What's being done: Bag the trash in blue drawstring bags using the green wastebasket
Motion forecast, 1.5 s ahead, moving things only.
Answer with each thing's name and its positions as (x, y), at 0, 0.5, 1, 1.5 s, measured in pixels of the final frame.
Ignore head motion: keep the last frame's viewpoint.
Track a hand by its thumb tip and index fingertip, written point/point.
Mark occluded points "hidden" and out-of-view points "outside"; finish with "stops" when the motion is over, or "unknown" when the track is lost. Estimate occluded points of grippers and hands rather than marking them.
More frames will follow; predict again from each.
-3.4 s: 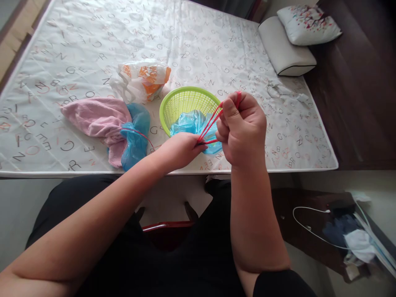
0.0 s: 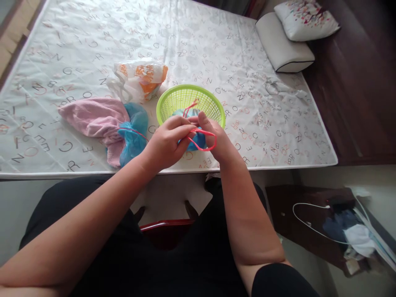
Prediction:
filled blue drawstring bag: (196, 139) (197, 127) (192, 127) (189, 126)
left hand: (194, 134)/(201, 135) (192, 136)/(195, 139) (158, 111)/(159, 133) (154, 114)/(157, 121)

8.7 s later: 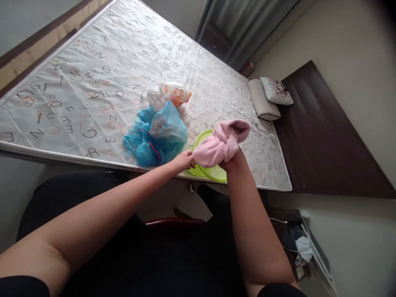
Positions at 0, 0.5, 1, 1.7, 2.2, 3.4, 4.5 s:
empty blue drawstring bag: (141, 142) (141, 142) (141, 142) (186, 150) (193, 146) (286, 177) (281, 166)
pink towel: (221, 144) (108, 132) stops
right hand: (225, 130)/(212, 137) (134, 122)/(136, 129) (181, 173)/(177, 173) (161, 192)/(161, 190) (161, 173)/(158, 171) (183, 146)/(180, 146) (219, 142)/(219, 135)

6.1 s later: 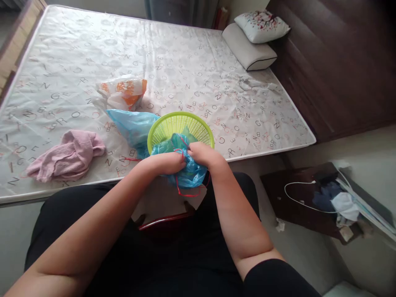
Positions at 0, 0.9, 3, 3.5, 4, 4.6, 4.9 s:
empty blue drawstring bag: (183, 161) (198, 141) (186, 158) (178, 155) (170, 148) (162, 154) (153, 158)
green plastic wastebasket: (181, 134) (181, 134) (181, 134) (181, 134) (181, 134) (160, 151) (147, 154)
right hand: (186, 151)/(188, 155) (214, 120)/(215, 124) (213, 129)/(214, 134) (212, 129)/(212, 131) (203, 122)/(206, 121) (184, 116)/(190, 120) (163, 120)/(167, 125)

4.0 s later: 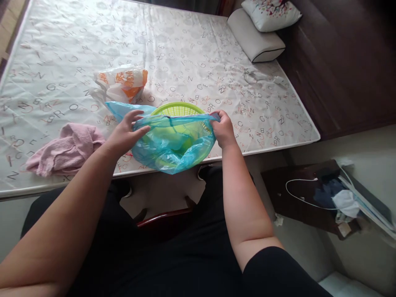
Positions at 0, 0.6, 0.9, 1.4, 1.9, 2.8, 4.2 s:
empty blue drawstring bag: (173, 144) (164, 149) (156, 154) (158, 150) (162, 144) stops
green plastic wastebasket: (178, 132) (166, 146) (156, 155) (159, 149) (165, 139) stops
left hand: (148, 128)/(143, 115) (128, 123)/(125, 120) (130, 128)/(130, 124) (138, 130)/(135, 123) (138, 133)/(137, 125) (130, 118)/(133, 119) (136, 120)/(141, 124)
right hand: (207, 117)/(210, 116) (188, 109)/(194, 114) (166, 114)/(170, 120) (179, 114)/(181, 110) (187, 112)/(189, 111) (187, 122)/(187, 116) (187, 123)/(183, 117)

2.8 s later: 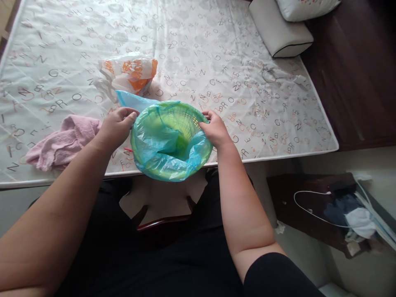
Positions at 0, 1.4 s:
left hand: (136, 115)/(140, 116) (143, 117)/(147, 122)

